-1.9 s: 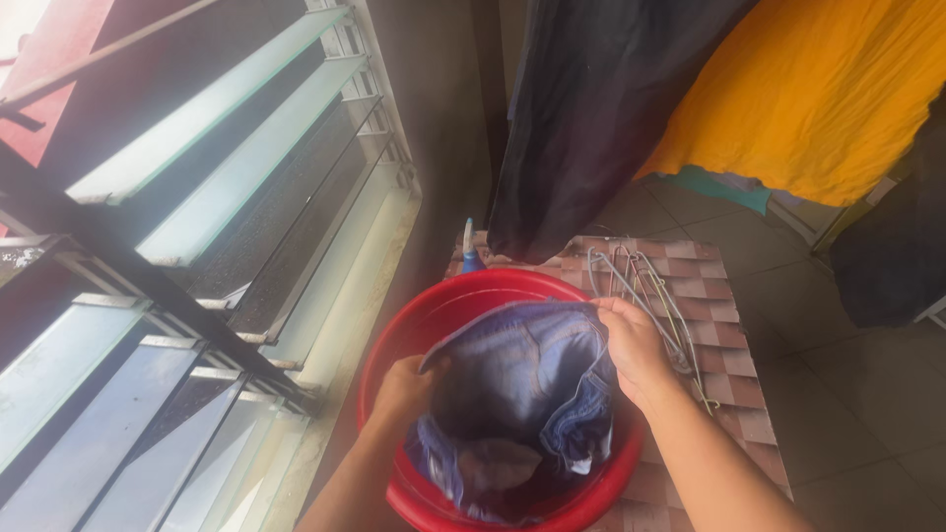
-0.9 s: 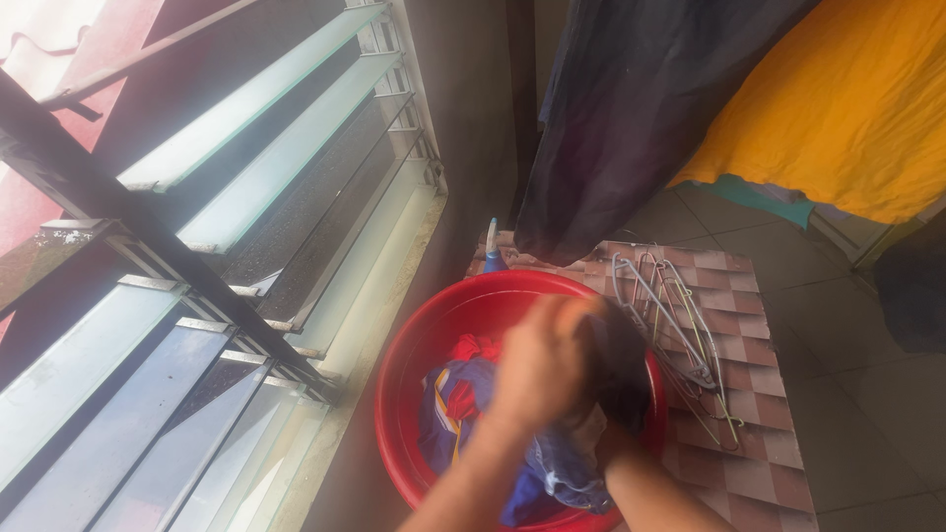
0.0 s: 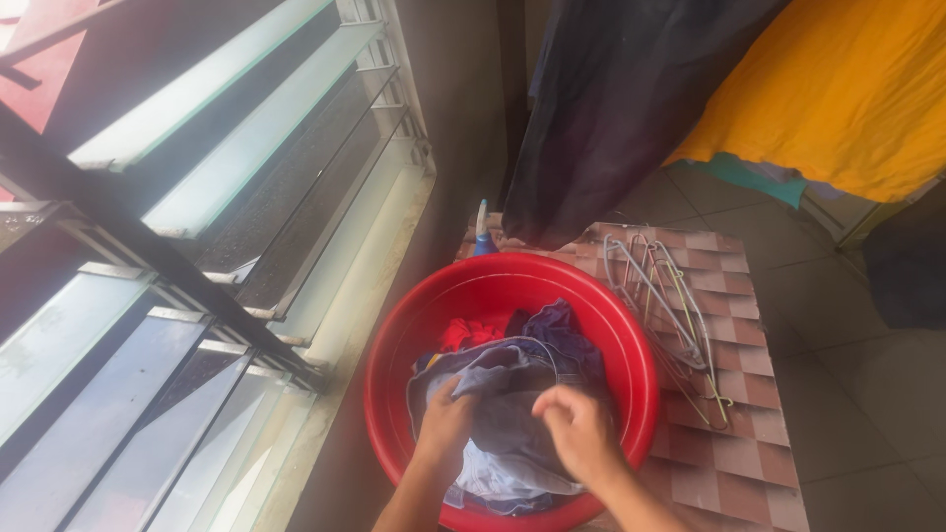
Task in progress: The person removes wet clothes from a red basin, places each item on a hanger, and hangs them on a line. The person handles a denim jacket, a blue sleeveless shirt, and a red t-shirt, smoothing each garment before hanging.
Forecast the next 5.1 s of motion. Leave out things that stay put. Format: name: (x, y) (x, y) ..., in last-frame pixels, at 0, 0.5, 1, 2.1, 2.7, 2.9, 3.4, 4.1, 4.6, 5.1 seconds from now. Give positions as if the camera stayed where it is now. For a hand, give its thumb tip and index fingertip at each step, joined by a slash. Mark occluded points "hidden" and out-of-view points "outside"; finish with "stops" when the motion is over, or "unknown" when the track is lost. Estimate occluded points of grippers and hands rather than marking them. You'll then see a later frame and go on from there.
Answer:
blue denim garment: (510, 414) (496, 410) (495, 411) (504, 409) (478, 399) (499, 391) (506, 387) (511, 424) (509, 406) (515, 411)
left hand: (476, 394)/(475, 376) (455, 392)/(459, 375) (432, 395)/(432, 376) (369, 339)/(374, 323) (507, 459)/(519, 414) (512, 441)/(503, 393) (540, 400)/(536, 401) (502, 366)/(501, 353) (518, 401)/(517, 404) (505, 354)/(499, 369)
right hand: (537, 410)/(529, 411) (512, 411)/(502, 401) (546, 356)/(540, 355) (663, 327)/(667, 327) (542, 382)/(558, 373) (600, 327)/(587, 332) (599, 329)/(581, 314) (547, 388)/(547, 361) (538, 333)/(528, 339) (596, 316)/(590, 294)

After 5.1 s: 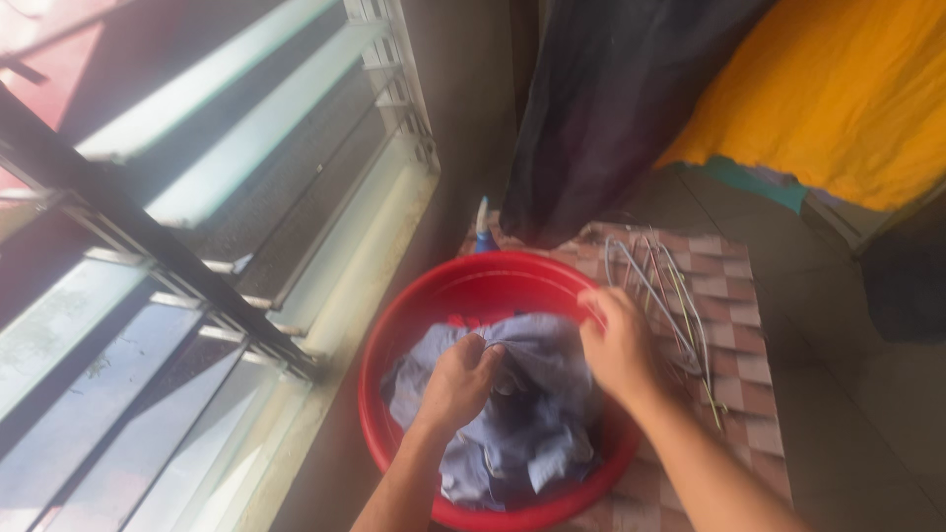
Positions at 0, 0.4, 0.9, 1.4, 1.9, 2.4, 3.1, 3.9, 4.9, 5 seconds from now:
blue denim garment: (503, 406) (507, 397) (514, 401) (512, 402) (529, 365) (533, 376) (493, 412) (509, 379) (536, 353) (529, 339)
left hand: (496, 350)/(489, 365) (469, 292)/(471, 309) (502, 345)/(489, 317) (493, 322)/(480, 290) (550, 340)/(533, 318) (521, 356)/(523, 336) (551, 361)/(524, 317) (450, 338)/(460, 335) (560, 296)/(536, 256) (557, 265)/(536, 240)
right hand: (587, 318)/(582, 296) (561, 343)/(553, 345) (583, 330)/(576, 332) (575, 343)/(572, 345) (644, 246)/(632, 264) (644, 269)/(644, 279) (562, 353)/(545, 343) (615, 385)/(607, 366) (550, 219)/(546, 198) (545, 199)/(544, 181)

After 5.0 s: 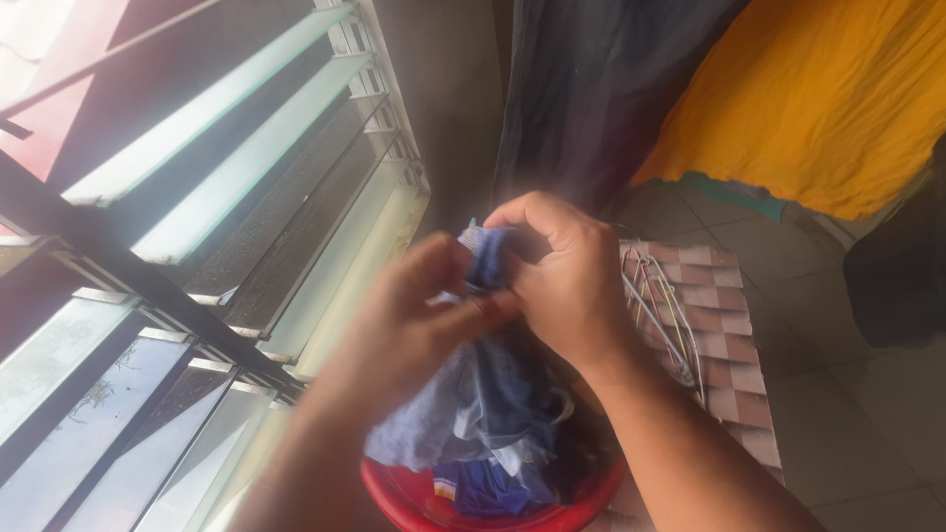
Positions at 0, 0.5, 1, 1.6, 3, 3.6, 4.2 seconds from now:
blue denim garment: (480, 377) (456, 404) (446, 384) (475, 317) (505, 417) (511, 415) (512, 419)
pale grey plastic hanger: (658, 322) (658, 322) (658, 322) (658, 322) (658, 322) (630, 289) (641, 293)
left hand: (503, 303)/(486, 279) (359, 324)/(353, 309) (263, 324)/(267, 298) (240, 248)/(255, 216) (452, 438)/(449, 444) (460, 442)/(446, 438) (465, 443)/(452, 439)
right hand: (490, 240)/(489, 223) (565, 421)/(577, 396) (578, 305)/(562, 274) (662, 208)/(660, 207) (578, 342)/(579, 329) (652, 344)/(648, 337) (656, 351)/(659, 336)

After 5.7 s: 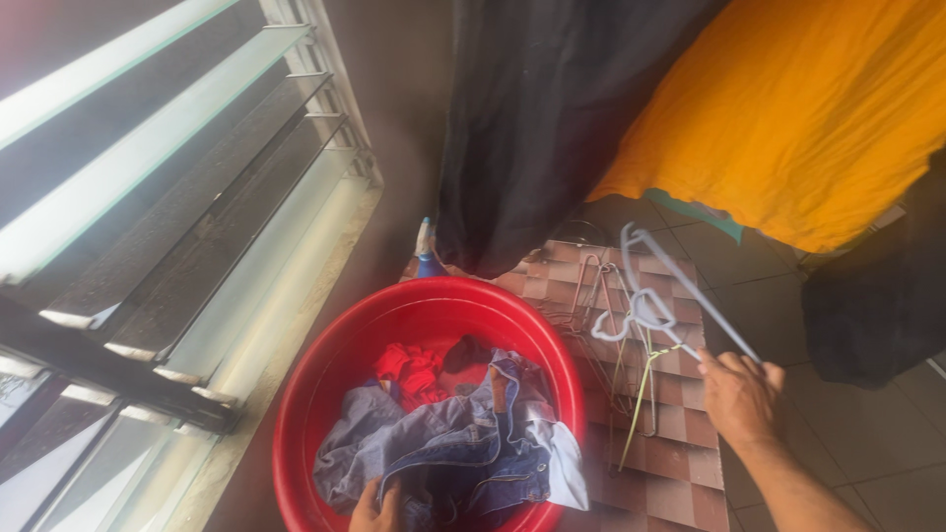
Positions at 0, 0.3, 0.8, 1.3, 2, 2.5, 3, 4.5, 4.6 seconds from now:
blue denim garment: (451, 446) (455, 446) (464, 445) (489, 443) (454, 470) (415, 485) (398, 495) (366, 490) (367, 486)
pale grey plastic hanger: (668, 303) (658, 304) (641, 285) (656, 278) (581, 359) (528, 417) (467, 431) (497, 471) (494, 509)
left hand: (395, 479)/(399, 473) (402, 482)/(401, 475) (409, 490)/(409, 482) (410, 441)/(406, 422) (348, 384)/(340, 359) (327, 388)/(328, 387) (347, 372)/(354, 353) (312, 348)/(320, 327) (304, 329)/(309, 318)
right hand: (708, 371)/(703, 352) (684, 350)/(688, 339) (666, 309)/(661, 311) (693, 322)/(683, 328) (626, 369)/(610, 359) (578, 426)/(579, 418) (491, 432)/(505, 401) (563, 483)/(564, 448) (549, 511)/(547, 472)

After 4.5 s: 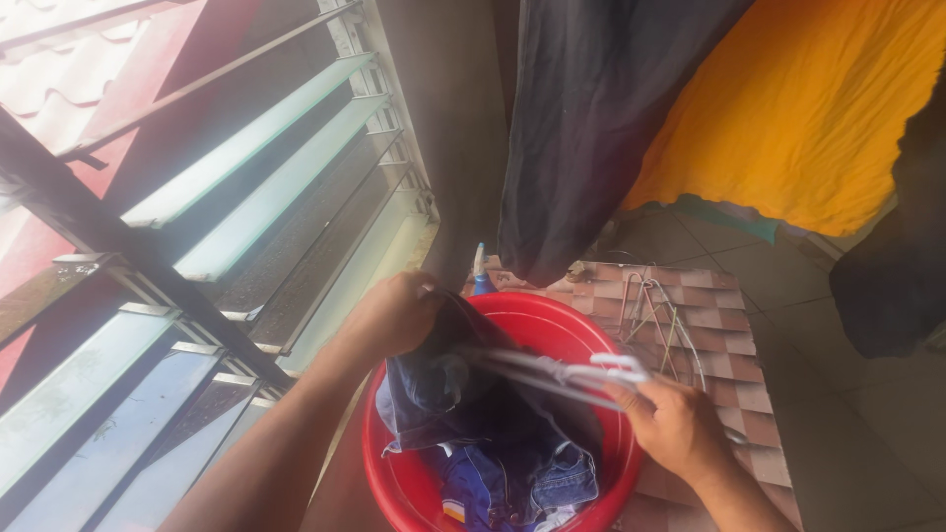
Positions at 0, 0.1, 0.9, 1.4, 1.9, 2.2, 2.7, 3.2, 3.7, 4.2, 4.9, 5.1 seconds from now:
blue denim garment: (470, 396) (468, 399) (498, 419) (502, 397) (504, 364) (517, 334) (514, 309) (517, 305) (526, 302) (525, 291) (516, 291) (524, 293)
pale grey plastic hanger: (562, 377) (561, 396) (578, 354) (578, 285) (544, 262) (541, 278) (541, 217) (528, 211) (522, 203) (522, 215) (521, 192) (528, 202)
left hand: (435, 296)/(435, 288) (426, 287)/(425, 285) (513, 352)/(541, 322) (502, 294)/(515, 286) (463, 258)/(468, 256) (466, 275)/(457, 272) (446, 224)/(452, 215) (435, 212)/(439, 198) (426, 215)/(435, 205) (417, 220)/(437, 202) (404, 196)/(428, 173) (433, 212)/(442, 187)
right hand: (610, 391)/(609, 371) (600, 406)/(598, 386) (592, 354)/(592, 336) (640, 323)/(675, 310) (644, 322)/(634, 301) (657, 228)/(662, 222) (689, 186)/(703, 173) (684, 194)/(676, 190) (699, 186)/(714, 168) (702, 169)/(702, 160) (745, 219)/(721, 192) (748, 189)/(723, 167)

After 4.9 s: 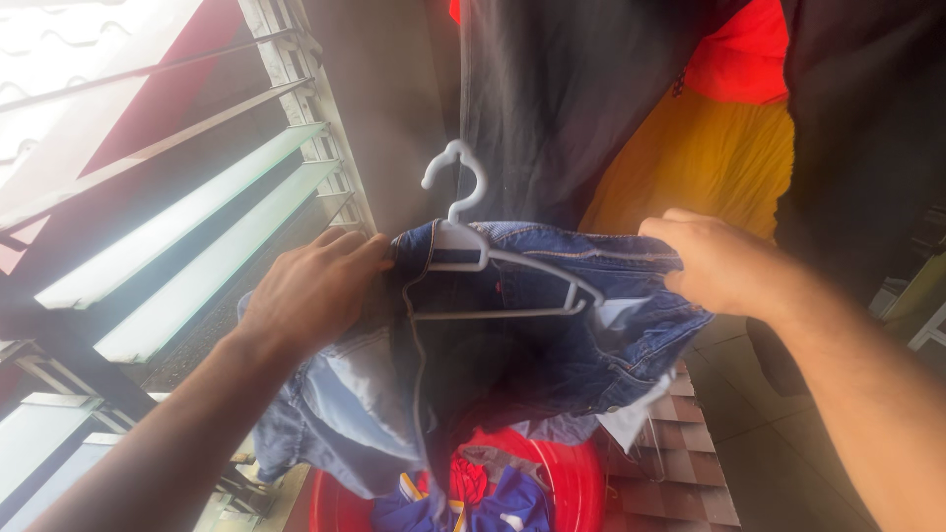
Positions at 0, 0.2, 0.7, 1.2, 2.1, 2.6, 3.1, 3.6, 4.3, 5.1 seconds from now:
blue denim garment: (473, 355) (481, 356) (446, 371) (454, 338) (447, 358) (473, 394) (514, 332) (649, 384) (817, 413) (861, 404)
pale grey plastic hanger: (473, 263) (480, 270) (466, 265) (443, 249) (467, 265) (477, 305) (502, 235) (626, 235) (854, 226) outside
left hand: (363, 272)/(385, 249) (392, 284)/(399, 260) (390, 285)/(398, 266) (382, 286)/(379, 273) (413, 297)/(391, 283) (447, 318)/(437, 297) (479, 257)/(468, 234) (541, 202)/(571, 206) (761, 323)/(773, 224) outside/(881, 251)
right hand: (669, 278)/(647, 255) (667, 254)/(645, 235) (601, 353)/(583, 311) (559, 320)/(604, 246) (532, 279)/(543, 228) (598, 264)/(579, 258) (614, 235)/(615, 166) (740, 283)/(758, 241) outside outside

